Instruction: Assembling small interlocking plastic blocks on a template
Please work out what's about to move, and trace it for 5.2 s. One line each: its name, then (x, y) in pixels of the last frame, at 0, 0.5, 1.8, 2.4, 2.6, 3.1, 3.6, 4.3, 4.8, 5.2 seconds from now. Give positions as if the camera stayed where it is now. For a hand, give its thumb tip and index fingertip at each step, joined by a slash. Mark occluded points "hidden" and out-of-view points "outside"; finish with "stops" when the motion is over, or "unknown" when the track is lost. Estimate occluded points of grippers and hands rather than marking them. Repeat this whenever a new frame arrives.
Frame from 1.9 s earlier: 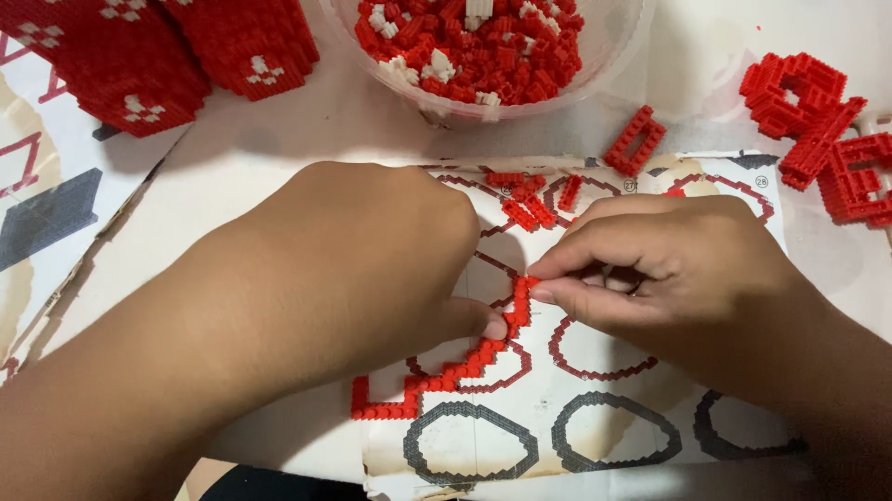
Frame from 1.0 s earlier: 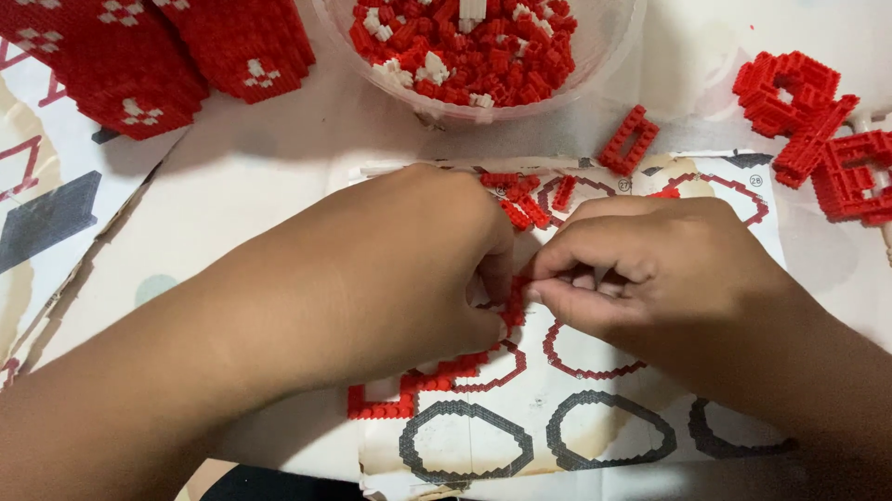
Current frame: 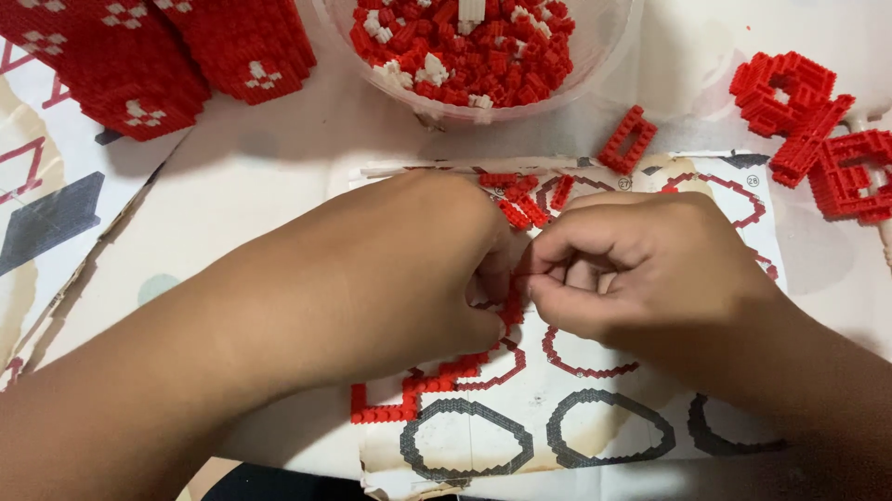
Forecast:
stepped red block outline assembly: (452, 372) (452, 372) (477, 304) (464, 356) (457, 379) (471, 348) (470, 311) (464, 302) (478, 300) (480, 300)
thin red brick: hidden hidden (584, 233) (541, 244) (543, 266) (543, 282) (546, 290) (529, 291) (504, 302) (504, 303)
left hand: (472, 314)/(453, 332) (477, 330)/(475, 317) (432, 310)/(431, 322) (439, 377)/(446, 353) (418, 408)/(408, 379) (490, 364)/(435, 332) (478, 349)/(454, 313) (460, 314)/(438, 301) (447, 295)/(401, 313) (450, 301)/(431, 313)
right hand: (535, 293)/(544, 305) (555, 285)/(543, 288) (593, 186)/(586, 188) (562, 238)/(541, 236) (555, 273)/(559, 261) (567, 287)/(561, 289) (551, 320)/(540, 282) (539, 313)/(546, 304) (530, 300)/(528, 308) (533, 295)/(527, 312)

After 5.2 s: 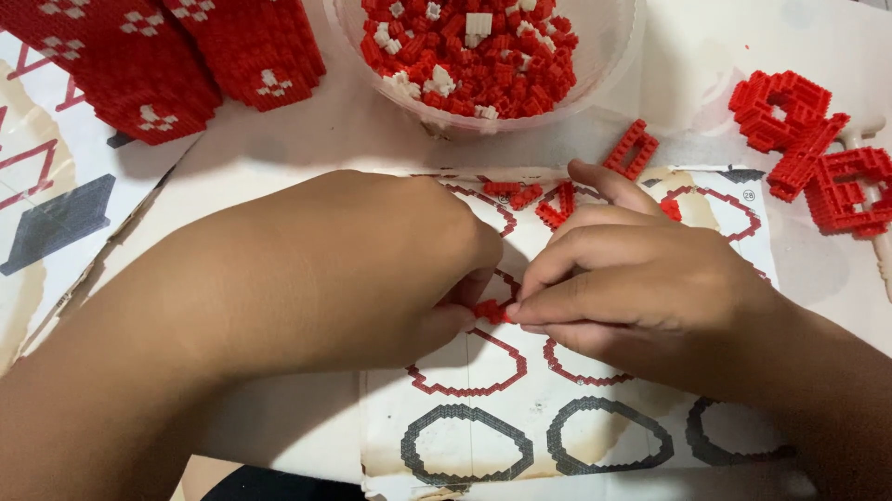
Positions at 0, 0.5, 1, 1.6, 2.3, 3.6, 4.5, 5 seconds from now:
thin red brick: (549, 216) (549, 216) (549, 216) (549, 216) (549, 216) (532, 284) (547, 247) (547, 247)
left hand: (453, 310)/(434, 322) (452, 303)/(427, 324) (450, 309)/(426, 322) (455, 310)/(437, 314) (449, 315)/(423, 317) (466, 311)/(417, 301) (453, 308)/(408, 307) (448, 324)/(410, 311)
right hand: (534, 305)/(528, 323) (531, 307)/(532, 322) (533, 318)/(516, 327) (568, 303)/(526, 330) (567, 235)/(557, 196) (560, 302)/(547, 294) (614, 190)/(591, 181) (655, 214)/(622, 197)

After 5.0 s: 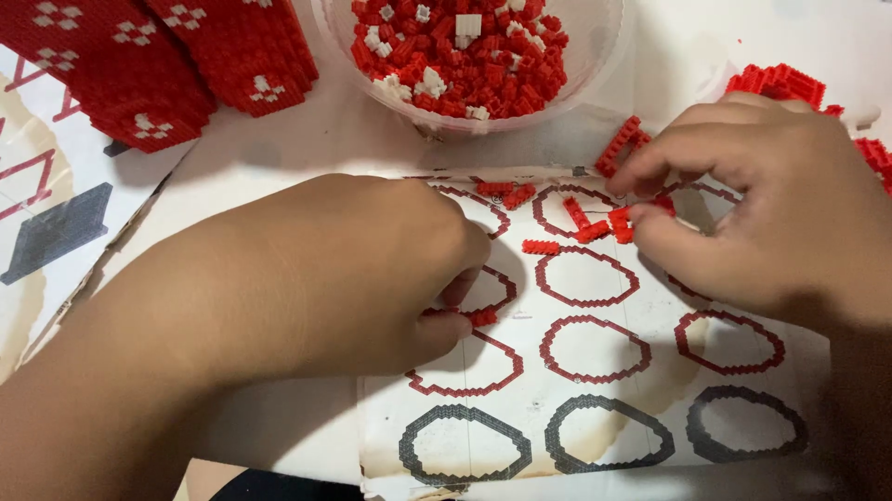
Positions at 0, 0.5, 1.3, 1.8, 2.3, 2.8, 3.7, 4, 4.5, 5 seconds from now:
rectangular red block piece with small slot: (636, 218) (636, 218) (645, 183) (636, 195) (634, 194) (669, 178) (656, 191) (654, 195) (621, 199) (639, 201)
left hand: (446, 326)/(408, 314) (442, 326)/(398, 314) (611, 222)/(618, 126) (622, 220)/(632, 166) (601, 202)/(609, 115) (618, 206)/(650, 145) (587, 205)/(629, 170) (583, 204)/(628, 173) (595, 200)/(611, 146) (619, 223)/(634, 170)
right hand: (651, 212)/(617, 196) (679, 163)/(661, 169) (648, 216)/(645, 161) (622, 216)/(635, 197) (649, 242)/(641, 176) (662, 215)/(672, 173) (702, 171)/(683, 186) (706, 173)/(681, 193) (613, 235)/(627, 231) (625, 238)/(636, 169)

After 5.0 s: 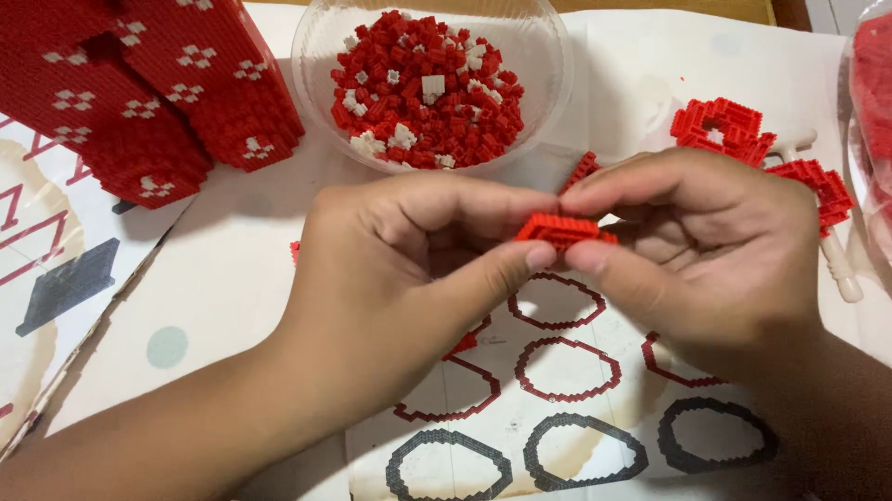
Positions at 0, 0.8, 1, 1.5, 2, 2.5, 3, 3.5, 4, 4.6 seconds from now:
rectangular red block piece with small slot: (563, 232) (573, 244) (561, 224) (558, 216) (558, 231) (557, 224) (569, 235) (567, 233) (553, 218) (543, 220)
left hand: (550, 251)/(561, 205) (565, 275)/(572, 234) (548, 244)/(550, 170) (554, 256)/(586, 169) (546, 260)/(580, 184) (553, 265)/(573, 185) (565, 271)/(596, 195) (561, 263)/(590, 194) (542, 235)/(540, 202) (537, 225)/(543, 190)
right hand: (573, 262)/(576, 200) (591, 255)/(600, 251) (589, 250)/(579, 216) (580, 221)/(585, 213) (581, 234)/(546, 233) (583, 235)/(584, 225) (588, 246)/(592, 250) (592, 246)/(596, 245) (559, 248)/(547, 215) (569, 247)/(549, 213)

